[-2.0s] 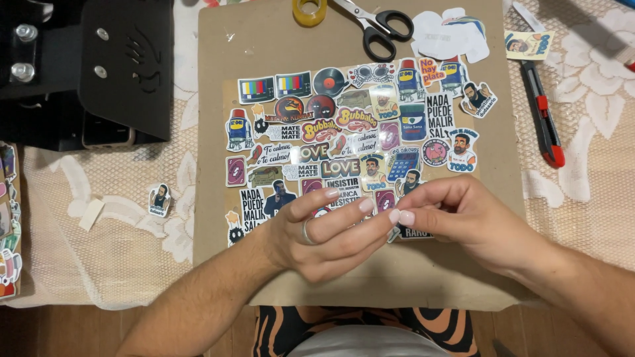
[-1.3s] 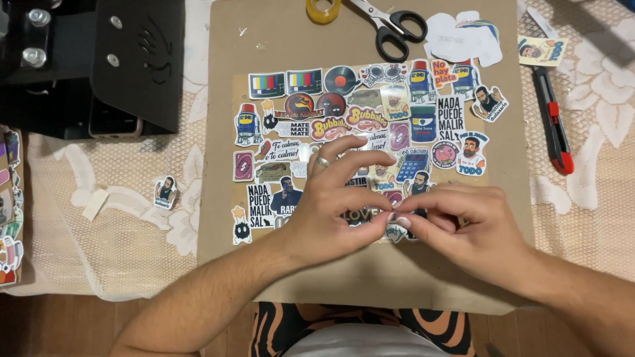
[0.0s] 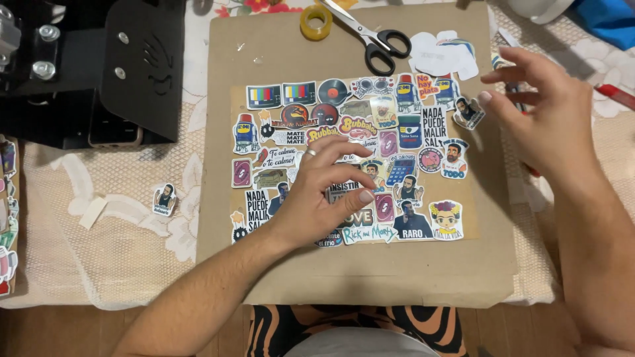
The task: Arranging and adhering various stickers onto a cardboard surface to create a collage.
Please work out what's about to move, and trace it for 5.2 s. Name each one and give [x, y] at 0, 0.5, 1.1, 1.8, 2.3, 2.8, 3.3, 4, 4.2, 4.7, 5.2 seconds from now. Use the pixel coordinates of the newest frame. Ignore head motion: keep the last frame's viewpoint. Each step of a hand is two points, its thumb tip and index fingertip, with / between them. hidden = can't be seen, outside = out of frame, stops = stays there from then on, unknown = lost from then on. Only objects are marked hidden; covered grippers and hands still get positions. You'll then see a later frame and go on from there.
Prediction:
blue calculator sticker: [429, 58] [426, 57] [366, 195] [355, 173] [357, 173] [359, 174] [350, 167] [344, 149] stops
round white sticker: hidden hidden hidden [473, 45] [476, 30] [478, 29] stops
"Sed de la peligrosa" sticker: hidden hidden hidden hidden [459, 61] [461, 60] [463, 49] [384, 205] [388, 219] [394, 223] [388, 221]
left hand: [371, 196]/[374, 189] [375, 211]/[368, 187] [371, 193]/[365, 185] [343, 176]/[348, 176] [343, 177]/[350, 176] [350, 173]/[351, 161] [347, 167]/[347, 151] [358, 235]/[370, 227] [352, 236]/[360, 233] [355, 238]/[362, 237] [351, 242]/[362, 236]
right hand: [488, 95]/[499, 52] [438, 65]/[452, 18] [385, 202]/[373, 192] [438, 71]/[474, 17] [479, 29]/outside [478, 79]/[473, 8] [474, 62]/[501, 8] [410, 217]/[411, 209] [422, 221]/[419, 228] [410, 214]/[394, 226] [405, 218]/[389, 219]

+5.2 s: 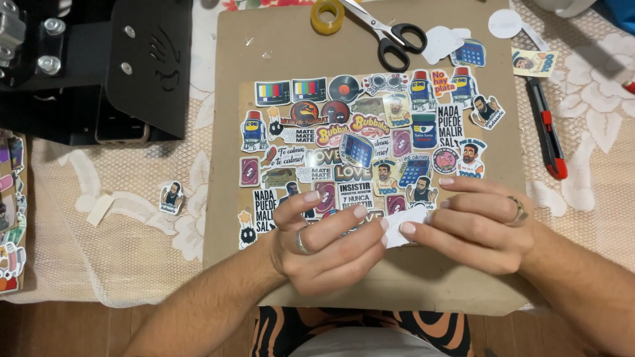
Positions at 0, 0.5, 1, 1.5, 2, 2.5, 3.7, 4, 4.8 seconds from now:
"Sed de la peligrosa" sticker: [405, 225] [401, 207] [475, 157] [453, 186] [451, 187] [453, 187] [451, 187] [454, 187] [452, 180]
left hand: [370, 249]/[380, 241] [386, 214]/[388, 215] [385, 188]/[377, 174] [420, 261]/[425, 191] [417, 261]/[421, 191] [415, 263]/[427, 198] [428, 270]/[448, 203] [433, 274]/[463, 205] [441, 277]/[413, 202]
right hand: [423, 223]/[407, 223] [426, 209]/[409, 203] [499, 159]/[500, 130] [466, 187]/[471, 169] [454, 183]/[475, 168] [465, 196]/[475, 183] [465, 178]/[477, 193] [465, 175]/[475, 193] [462, 167]/[465, 183]

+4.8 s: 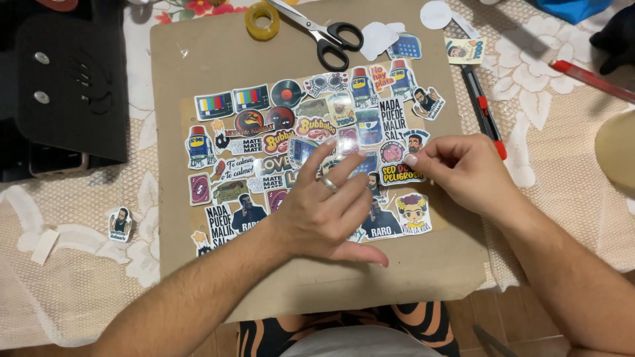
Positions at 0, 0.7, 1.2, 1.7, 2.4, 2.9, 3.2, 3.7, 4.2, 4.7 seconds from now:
small piece of clear tape: hidden hidden hidden [351, 152] [340, 197] [345, 176] [353, 195] [352, 194] [346, 197] [346, 209]
left hand: [387, 272]/[359, 201] [388, 240]/[390, 173] [388, 233]/[391, 175] [232, 157]/[298, 106] [245, 193]/[296, 110] [322, 186]/[326, 183] [349, 200]/[347, 213] [350, 199]/[344, 207] [342, 200]/[333, 175] [347, 215]/[341, 161]
right hand: [409, 159]/[414, 174] [407, 159]/[420, 178] [412, 166]/[432, 154] [359, 153]/[353, 151] [348, 190]/[348, 190] [369, 169]/[358, 171] [369, 188]/[353, 190] [366, 191]/[352, 191] [353, 201]/[350, 193] [356, 204]/[352, 210]

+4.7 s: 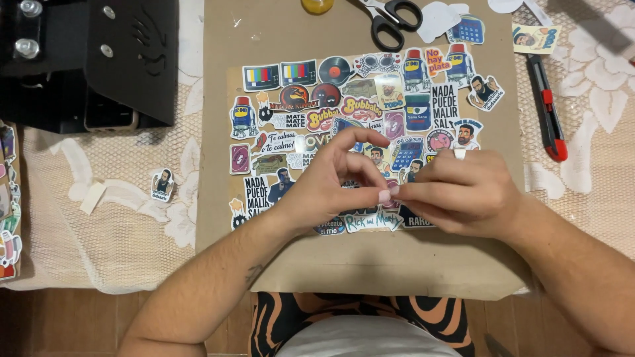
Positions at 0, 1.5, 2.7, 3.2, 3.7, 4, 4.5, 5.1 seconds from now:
"Sed de la peligrosa" sticker: hidden [451, 21] [483, 35] [493, 40] [433, 55] [364, 147] [357, 157] [362, 147]
blue calculator sticker: [465, 30] [458, 27] hidden [521, 61] [468, 75] [406, 145] [501, 54] [504, 52]
left hand: [390, 201]/[389, 145] [335, 125]/[358, 127] [331, 122]/[354, 123] [240, 76]/[282, 75] [324, 110]/[328, 86] [361, 148]/[357, 141] [338, 170]/[336, 168] [348, 150]/[371, 138]
right hand: [403, 190]/[397, 196] [445, 46]/outside [496, 42]/outside [498, 57]/outside [451, 59]/outside [383, 144]/[387, 74] [500, 24]/outside [376, 170]/[394, 154]

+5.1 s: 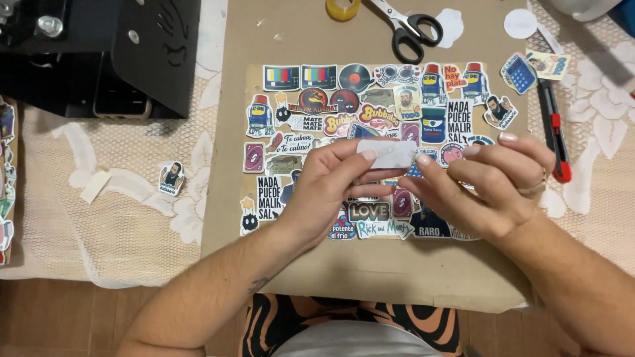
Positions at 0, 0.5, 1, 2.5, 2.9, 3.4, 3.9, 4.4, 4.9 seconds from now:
"Sed de la peligrosa" sticker: [387, 154] [396, 170] [394, 171] [471, 132] [467, 150] [458, 160] [461, 169] [464, 168] [461, 189]
left hand: [374, 156]/[395, 146] [379, 164]/[405, 160] [385, 177]/[410, 169] [395, 172]/[399, 169] [452, 244]/[449, 239] [445, 165]/[451, 149] [443, 170]/[448, 167] [439, 169]/[444, 170] [443, 181]/[456, 177]
right hand: [400, 177]/[422, 163] [393, 190]/[400, 174] [394, 197]/[395, 176] [499, 135]/[506, 120] [482, 153]/[490, 140] [477, 167]/[493, 153] [464, 242]/[467, 204] [470, 220]/[476, 211] [472, 219]/[500, 211]

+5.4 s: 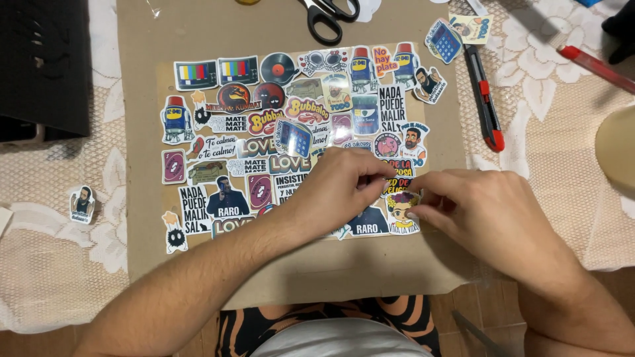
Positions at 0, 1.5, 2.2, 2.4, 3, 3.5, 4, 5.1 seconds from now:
cardboard sheet covered in stickers: [296, 145] [296, 145] [296, 145] [296, 145] [296, 145] [296, 145] [304, 151] [269, 48]
left hand: [383, 179]/[397, 175] [391, 239]/[418, 196] [389, 247]/[416, 196] [380, 239]/[398, 179] [256, 104]/[268, 74] [111, 142]/[100, 109] [117, 128]/[119, 127] [45, 86]/[52, 66]
right hand: [415, 214]/[417, 192] [454, 103]/[463, 91] [390, 14]/outside [358, 15]/outside [389, 5]/outside [438, 70]/[439, 64] [369, 112]/[374, 104] [416, 73]/[435, 90]

